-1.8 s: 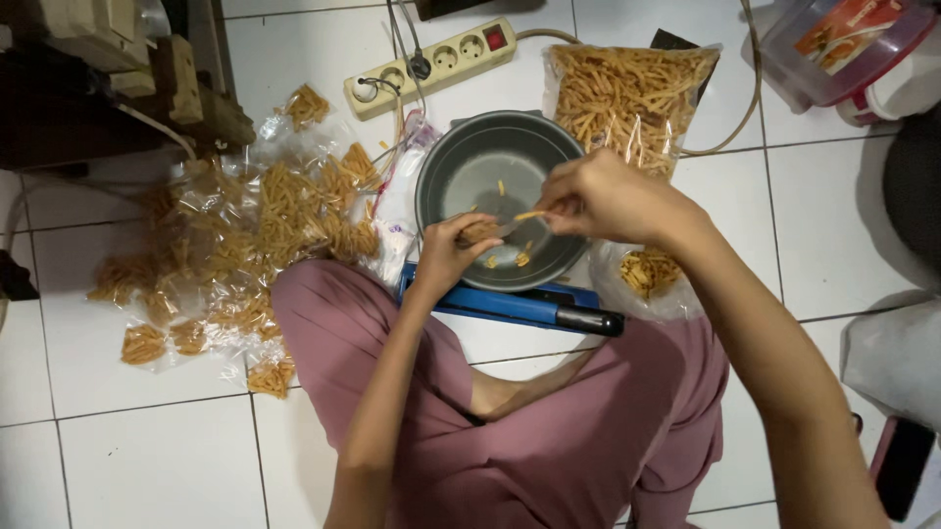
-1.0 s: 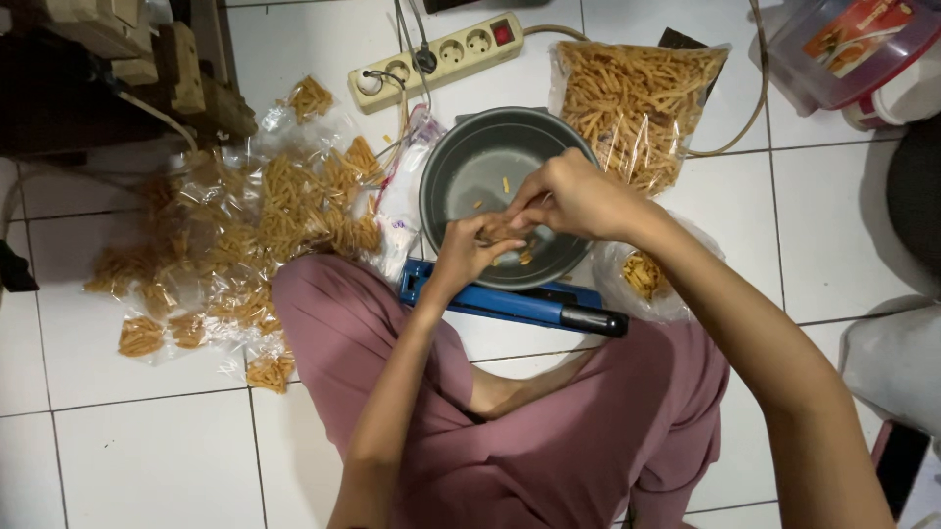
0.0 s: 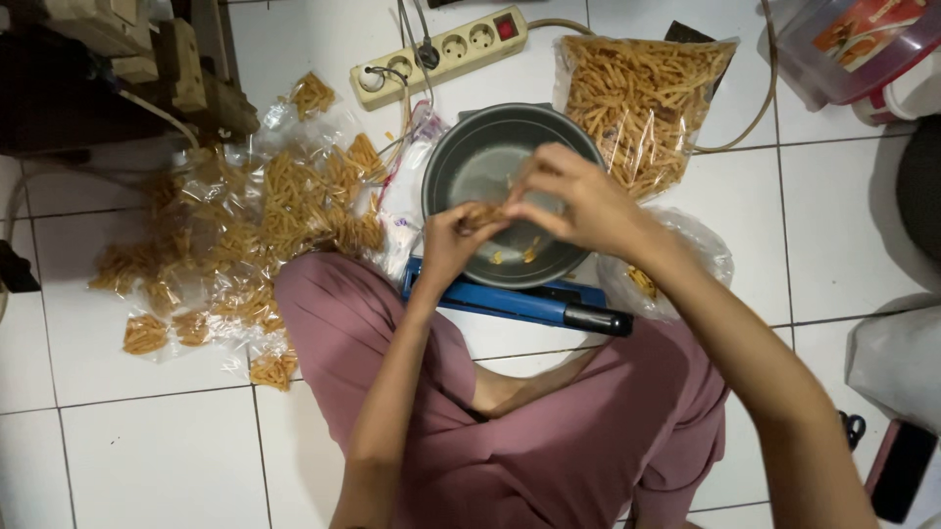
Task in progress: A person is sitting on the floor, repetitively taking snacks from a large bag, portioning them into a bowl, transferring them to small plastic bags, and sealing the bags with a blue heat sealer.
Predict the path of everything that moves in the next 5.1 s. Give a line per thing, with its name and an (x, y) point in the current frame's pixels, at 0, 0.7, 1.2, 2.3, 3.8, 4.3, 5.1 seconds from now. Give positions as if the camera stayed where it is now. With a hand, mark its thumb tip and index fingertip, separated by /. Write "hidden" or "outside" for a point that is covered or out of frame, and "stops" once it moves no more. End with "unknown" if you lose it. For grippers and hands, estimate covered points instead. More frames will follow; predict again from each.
small clear snack bag: (484, 217) (474, 205) (477, 205) (495, 220) (463, 201) stops
left hand: (508, 229)/(495, 205) (497, 217)/(482, 195) (497, 217)/(483, 194) (511, 231)/(502, 206) (481, 214)/(461, 193) stops
right hand: (512, 211)/(521, 204) (523, 268)/(519, 256) (496, 267)/(489, 264) (551, 214)/(537, 192) (517, 226)/(486, 206) (517, 249)/(497, 250) (501, 274)/(494, 269)

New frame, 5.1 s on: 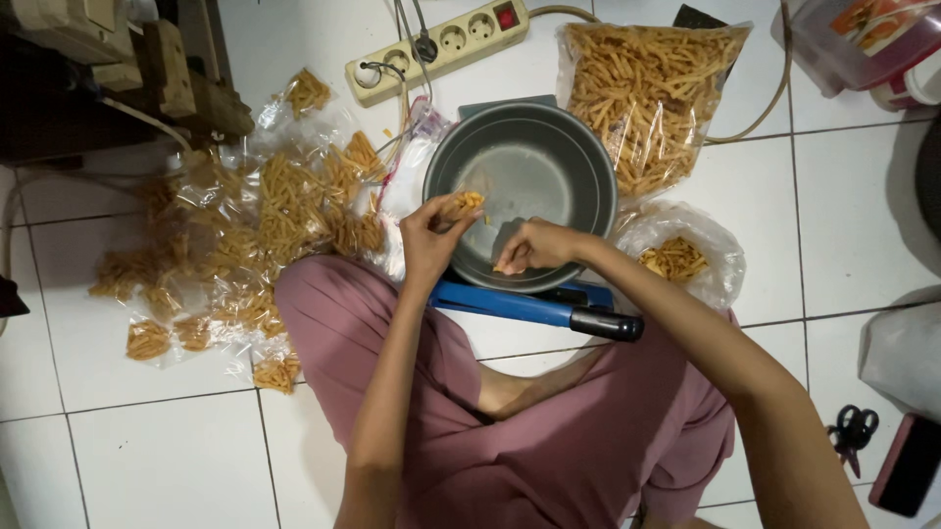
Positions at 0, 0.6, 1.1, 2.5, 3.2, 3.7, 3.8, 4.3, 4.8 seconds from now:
small clear snack bag: (463, 203) (470, 205) (499, 220) (474, 207) (499, 220) (517, 238) stops
left hand: (484, 215)/(463, 194) (486, 219)/(471, 198) (506, 233)/(499, 210) (492, 223)/(475, 202) (508, 231)/(500, 210) (526, 246)/(518, 223) (524, 244)/(520, 222) (532, 253)/(521, 223) (533, 250)/(525, 229)
right hand: (504, 276)/(497, 271) (534, 248)/(518, 240) (528, 215)/(530, 221) (491, 273)/(491, 267) (565, 203)/(554, 189) (541, 240)/(561, 243) (539, 261)/(558, 243) (542, 267)/(547, 264) (551, 236)/(555, 227)

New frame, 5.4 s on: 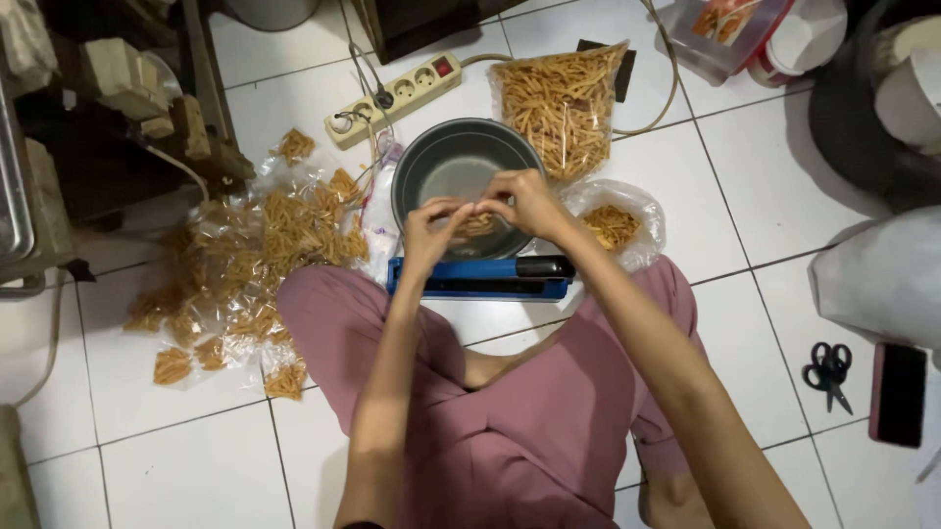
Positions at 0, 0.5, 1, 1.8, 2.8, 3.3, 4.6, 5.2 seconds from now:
small clear snack bag: (476, 222) (469, 227) (457, 303) (504, 336) (514, 300) stops
left hand: (475, 207)/(471, 207) (467, 207)/(460, 210) (478, 306)/(470, 291) (514, 327)/(514, 321) (524, 288)/(521, 290) (526, 291)/(523, 292) (526, 300)/(512, 298) (524, 300)/(512, 296)
right hand: (474, 206)/(484, 207) (464, 220)/(470, 213) (460, 292)/(472, 287) (534, 330)/(547, 335) (539, 257)/(528, 257) (539, 258)/(522, 260) stops

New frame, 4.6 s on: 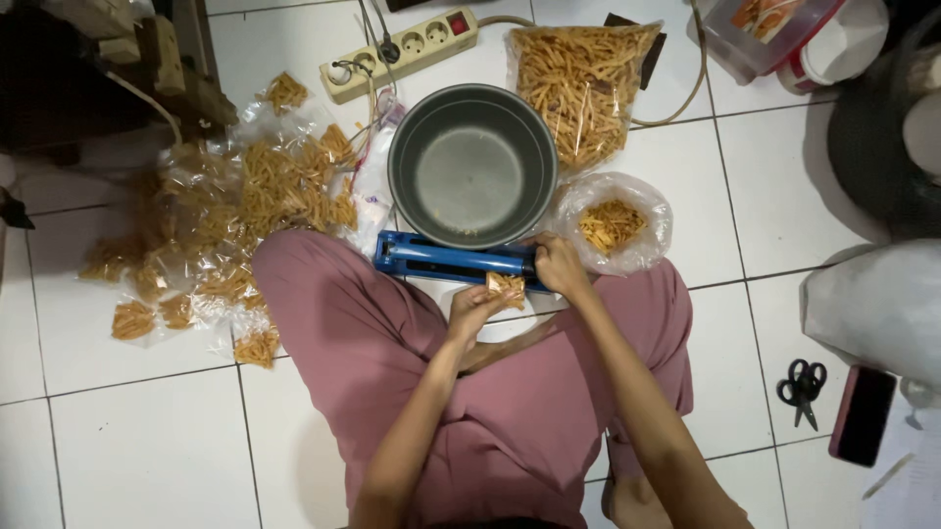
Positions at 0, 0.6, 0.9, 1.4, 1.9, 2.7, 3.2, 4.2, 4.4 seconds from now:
left hand: (522, 290)/(506, 285) (520, 289)/(507, 283) (517, 286)/(504, 284) (482, 284)/(477, 280) (457, 272)/(476, 291) (518, 282)/(504, 283) stops

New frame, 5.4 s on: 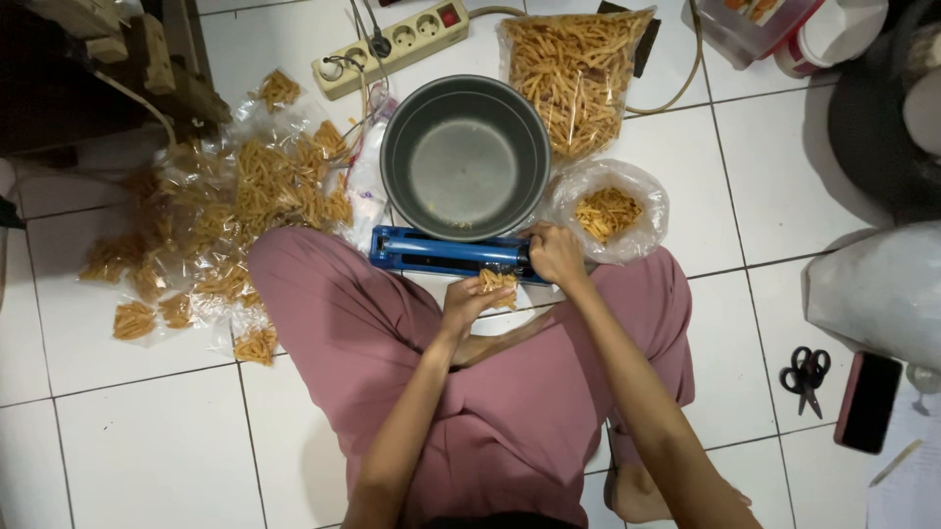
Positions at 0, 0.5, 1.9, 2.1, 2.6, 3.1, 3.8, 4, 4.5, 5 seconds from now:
small clear snack bag: (498, 287) (499, 284) (497, 283) (498, 284) (485, 304) (432, 205) (314, 192) (324, 178) stops
left hand: (519, 289)/(502, 278) (521, 290)/(504, 276) (506, 292)/(495, 284) (509, 294)/(495, 280) (484, 306)/(477, 301) (440, 201)/(432, 185) (307, 191)/(305, 188) (295, 176)/(261, 165) (372, 202)/(373, 196) (370, 234)/(376, 216)
right hand: (534, 238)/(518, 238) (534, 238)/(517, 236) (535, 239)/(517, 237) (536, 238)/(519, 238) (536, 233)/(527, 232) (508, 128)/(518, 129) (574, 136)/(583, 143) (624, 216)/(624, 217) (583, 218)/(594, 215) (588, 220)/(600, 216)

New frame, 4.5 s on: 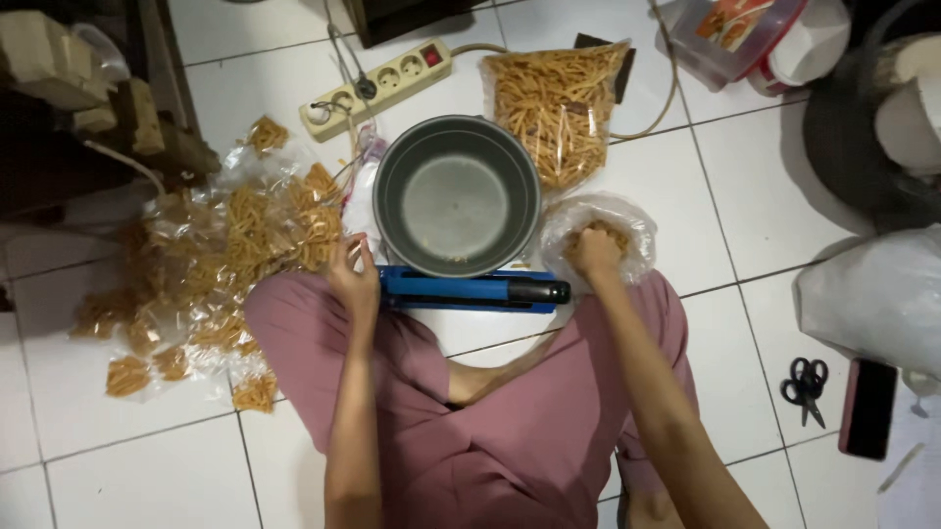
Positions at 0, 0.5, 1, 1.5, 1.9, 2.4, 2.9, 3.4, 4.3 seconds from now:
handful of orange snack sticks: hidden hidden hidden (614, 234) (616, 234) (471, 232) stops
left hand: (364, 242)/(365, 236) (364, 268)/(369, 250) (361, 262)/(369, 264) (356, 252)/(345, 237) (346, 245)/(339, 239) (359, 240)/(348, 238) (370, 249)/(352, 245) (350, 244)/(344, 240) (353, 240)/(341, 235)
right hand: (575, 244)/(586, 239) (580, 245)/(591, 240) (591, 236)/(593, 233) (597, 238)/(600, 225) (599, 235)/(601, 212) (474, 195)/(473, 202) (572, 255)/(586, 246) (574, 255)/(592, 246) (588, 243)/(589, 232)

